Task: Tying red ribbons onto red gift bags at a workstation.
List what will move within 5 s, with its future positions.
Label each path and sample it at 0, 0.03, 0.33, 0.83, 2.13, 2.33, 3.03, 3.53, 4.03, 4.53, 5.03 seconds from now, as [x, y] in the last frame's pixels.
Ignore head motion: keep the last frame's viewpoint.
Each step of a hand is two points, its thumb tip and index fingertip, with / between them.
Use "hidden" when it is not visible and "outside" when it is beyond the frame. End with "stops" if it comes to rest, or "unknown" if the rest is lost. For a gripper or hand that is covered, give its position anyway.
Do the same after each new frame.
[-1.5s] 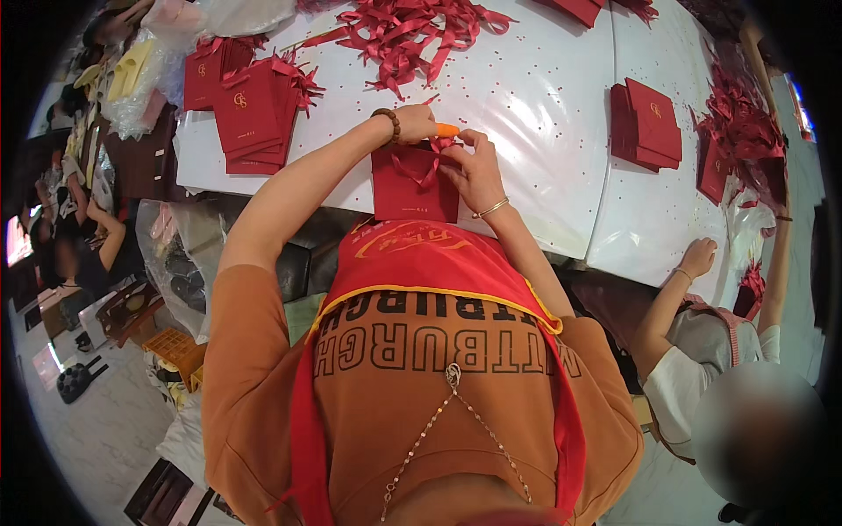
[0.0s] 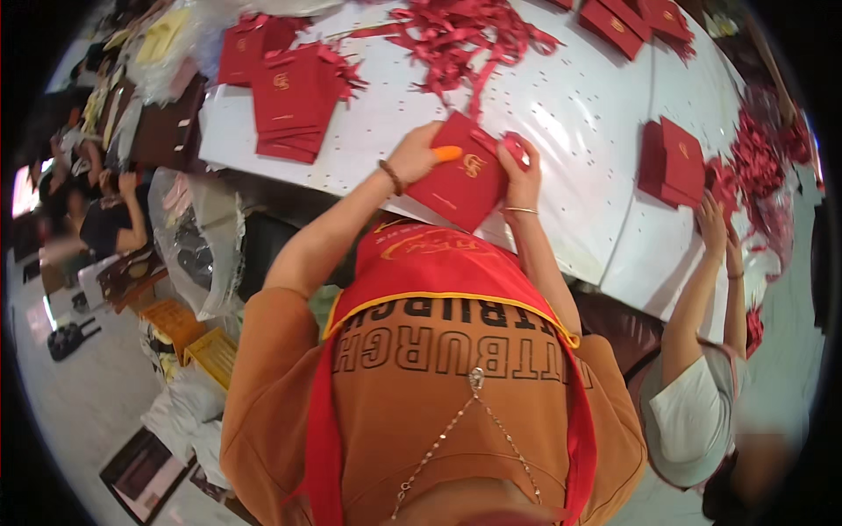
red gift bag with ribbon: [463, 172] [463, 173] [420, 148] [294, 93] hidden hidden hidden hidden hidden hidden hidden
stack of red gift bags: [295, 103] [295, 103] [295, 103] [295, 103] [417, 119] [417, 124] [408, 121] [423, 124] [409, 125] [408, 126] [408, 119]
left hand: [458, 147]/[457, 135] [459, 151]/[458, 135] [402, 139]/[390, 94] [278, 96]/[270, 85] [399, 136]/[403, 85] [394, 146]/[409, 87] [397, 160]/[370, 90] [402, 148]/[387, 98] [393, 155]/[369, 86] [389, 149]/[385, 106] [386, 149]/[383, 107]
right hand: [492, 153]/[516, 137] [498, 151]/[516, 139] [475, 126]/[491, 115] [336, 111]/[353, 87] [427, 213]/[424, 183] [439, 152]/[439, 95] [421, 142]/[425, 94] [519, 102]/[513, 102] [444, 81]/[444, 57] [423, 120]/[446, 66] [443, 152]/[447, 136]

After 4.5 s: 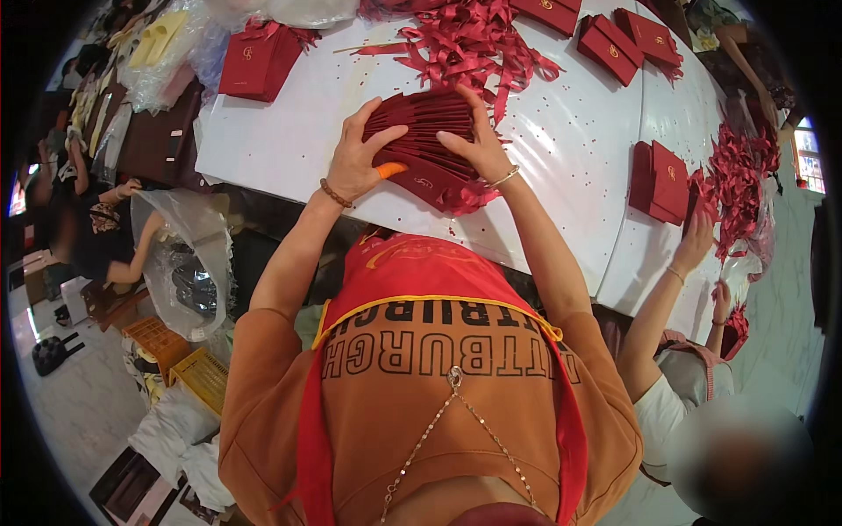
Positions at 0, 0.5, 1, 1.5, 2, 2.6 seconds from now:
stack of red gift bags: [424, 147] [424, 141] [424, 143] [427, 142] [407, 156] [405, 156]
left hand: [402, 169]/[403, 127] [399, 169]/[400, 127] [401, 168]/[400, 129] [404, 167]/[399, 128] [395, 164]/[354, 116] [399, 168]/[374, 124]
right hand: [439, 141]/[460, 89] [460, 174]/[463, 158] [451, 201]/[482, 192] [481, 85]/[461, 60] [434, 192]/[442, 111] [418, 174]/[450, 106]

